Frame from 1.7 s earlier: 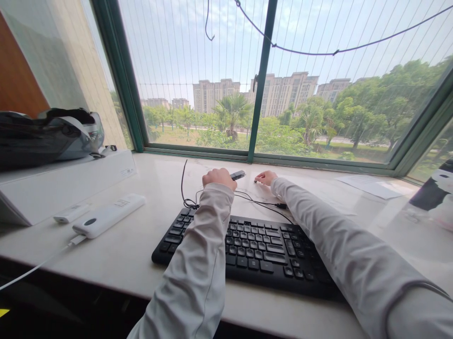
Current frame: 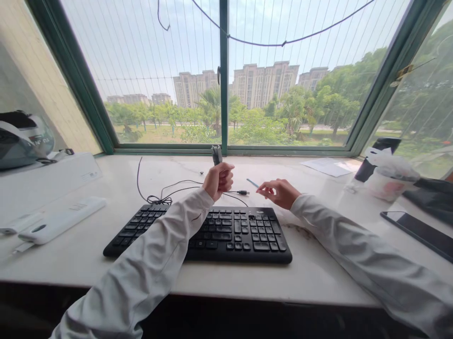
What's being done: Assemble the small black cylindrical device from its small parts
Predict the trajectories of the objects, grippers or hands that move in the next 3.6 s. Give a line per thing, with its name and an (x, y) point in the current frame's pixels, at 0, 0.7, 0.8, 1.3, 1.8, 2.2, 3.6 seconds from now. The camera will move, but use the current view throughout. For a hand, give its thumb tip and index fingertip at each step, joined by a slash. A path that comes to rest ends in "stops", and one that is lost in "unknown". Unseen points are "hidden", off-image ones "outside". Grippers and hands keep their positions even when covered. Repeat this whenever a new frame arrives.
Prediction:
black cylindrical keycap puller tool: (218, 164) (231, 177) (232, 177) (240, 179) (266, 177) (273, 181) (276, 183)
left hand: (234, 167)/(218, 175) (242, 173)/(237, 183) (243, 172)/(238, 183) (255, 180)/(242, 192) (278, 185)/(265, 189) (284, 192)/(270, 192) (286, 198)/(271, 197)
right hand: (258, 193)/(257, 194) (252, 202)/(251, 214) (251, 203)/(252, 215) (267, 211)/(265, 213) (265, 207)/(266, 208) stops

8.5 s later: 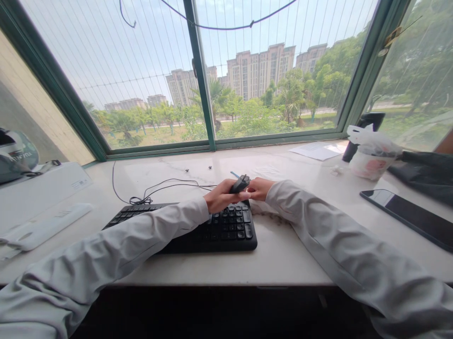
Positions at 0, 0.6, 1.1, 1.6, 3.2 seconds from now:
black cylindrical keycap puller tool: (240, 186) (234, 185) (228, 177) hidden (238, 175)
left hand: (251, 195)/(238, 199) (246, 194)/(233, 199) (243, 181)/(234, 189) unknown

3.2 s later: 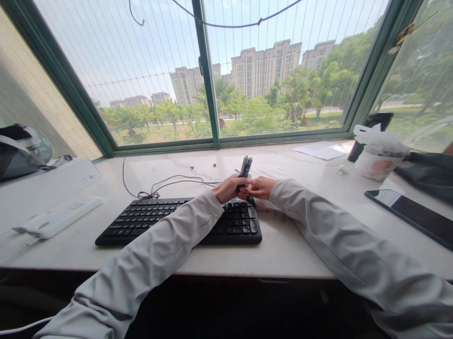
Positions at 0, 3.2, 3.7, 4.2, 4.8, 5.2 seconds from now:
black cylindrical keycap puller tool: (243, 172) (234, 174) (206, 164) (193, 157) (221, 160) (223, 160)
small black keycap: hidden hidden (230, 201) (229, 195) (239, 165) (238, 168)
left hand: (255, 182)/(245, 185) (238, 171)/(238, 181) (221, 163)/(212, 169) (209, 155)/(200, 162) (237, 168)/(237, 165) (236, 169)/(236, 166)
right hand: (243, 194)/(251, 197) (238, 211)/(241, 204) (236, 202)/(238, 198) (230, 198)/(230, 194) (242, 164)/(237, 169) (240, 167)/(236, 171)

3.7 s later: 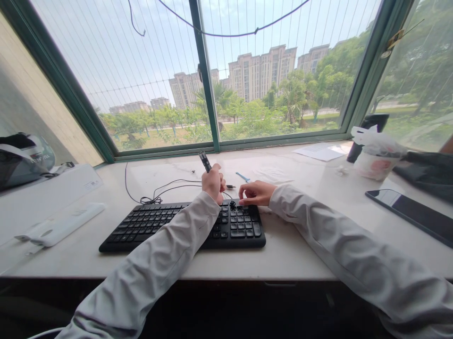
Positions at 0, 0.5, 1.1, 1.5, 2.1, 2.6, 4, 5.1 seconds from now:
black cylindrical keycap puller tool: (209, 169) (195, 162) (224, 164) (225, 164) (226, 164) (227, 166) (235, 188) (190, 165)
small black keycap: (233, 204) (232, 199) (241, 168) (240, 171) (239, 169) (238, 173) hidden hidden
left hand: (223, 167)/(215, 173) (211, 159)/(203, 166) (239, 172)/(239, 169) (239, 173)/(238, 169) (241, 174)/(239, 166) (240, 178)/(240, 163) (238, 207)/(243, 194) (192, 168)/(186, 170)
right hand: (239, 205)/(241, 201) (233, 201)/(233, 197) (244, 168)/(239, 172) (242, 171)/(238, 174) (241, 176)/(239, 169) (242, 177)/(242, 171) (243, 181)/(243, 184) (243, 184)/(244, 180)

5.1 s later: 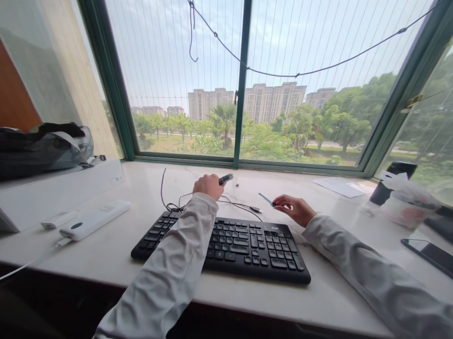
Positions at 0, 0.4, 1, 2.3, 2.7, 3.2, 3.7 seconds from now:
black cylindrical keycap puller tool: (223, 180) (224, 180) (225, 179) (221, 166) (223, 180) (253, 199) (257, 192)
left hand: (225, 183)/(217, 184) (222, 185)/(217, 184) (223, 184)/(218, 183) (229, 170)/(223, 181) (234, 175)/(226, 186) (263, 193)/(260, 197) (271, 187)/(264, 194)
right hand: (274, 208)/(273, 204) (248, 188)/(248, 186) (242, 186)/(242, 185) (254, 177)/(254, 179) (268, 206)/(266, 209) (271, 214)/(267, 229) (285, 218)/(282, 222)

